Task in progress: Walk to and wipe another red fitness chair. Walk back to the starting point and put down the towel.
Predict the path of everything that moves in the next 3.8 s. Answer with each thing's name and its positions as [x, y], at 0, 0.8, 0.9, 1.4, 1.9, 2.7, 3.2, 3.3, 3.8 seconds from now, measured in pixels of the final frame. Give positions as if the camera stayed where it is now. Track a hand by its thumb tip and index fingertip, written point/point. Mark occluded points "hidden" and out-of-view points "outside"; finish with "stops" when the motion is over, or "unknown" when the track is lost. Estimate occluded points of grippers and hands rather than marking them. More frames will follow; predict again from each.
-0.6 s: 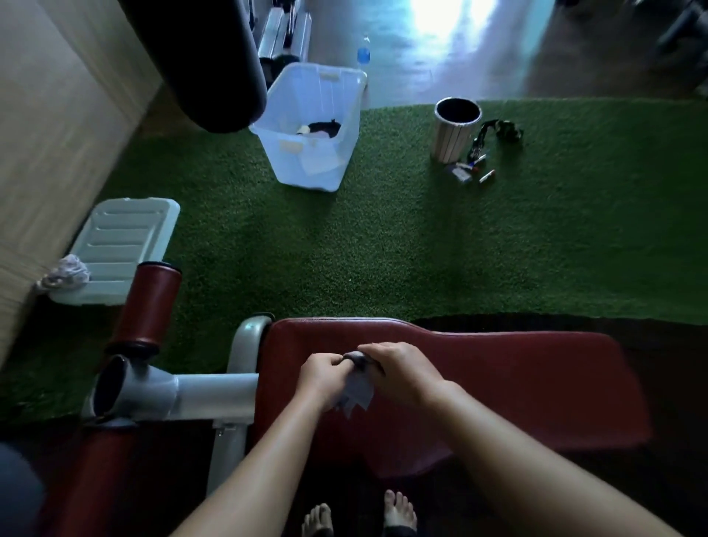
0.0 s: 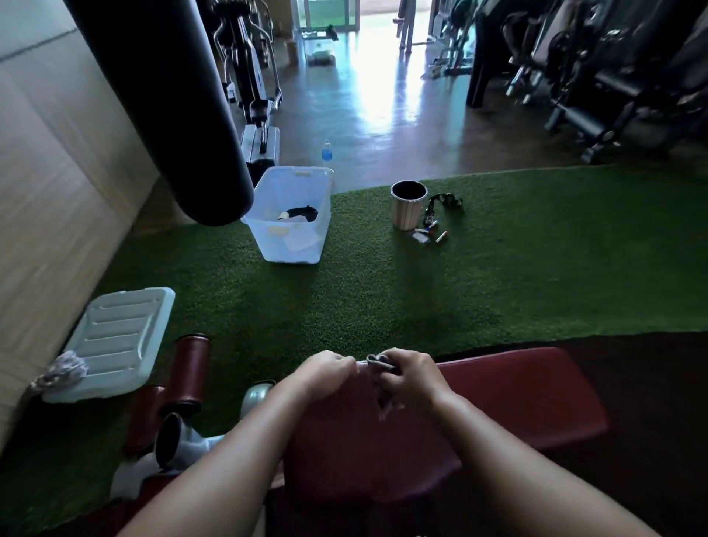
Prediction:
gray towel: [383, 385] outside outside outside outside outside outside outside outside
left hand: [360, 365]/[357, 379] outside/[702, 353] outside outside outside outside outside outside outside
right hand: [379, 377]/[377, 369] outside outside outside outside outside outside outside outside

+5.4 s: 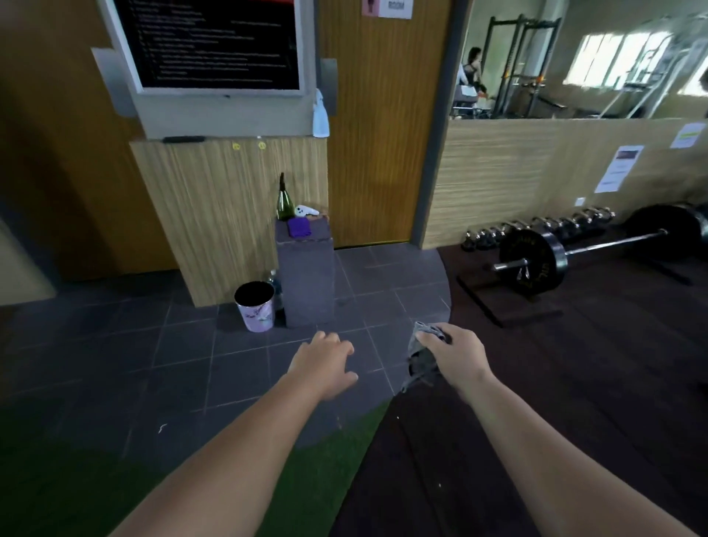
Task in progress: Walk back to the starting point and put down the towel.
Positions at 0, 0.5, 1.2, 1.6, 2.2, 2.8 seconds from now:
gray towel: [423, 357] [361, 233] [315, 189] [300, 173] [305, 181] [312, 216]
left hand: [354, 365]/[349, 341] [339, 250]/[335, 240] [305, 183]/[307, 185] [299, 166]/[299, 172] [299, 170]/[301, 178] [301, 215]/[303, 216]
right hand: [417, 326]/[415, 330] [362, 218]/[362, 223] [323, 181]/[318, 183] [300, 166]/[302, 169] [311, 172]/[308, 175] [318, 206]/[317, 208]

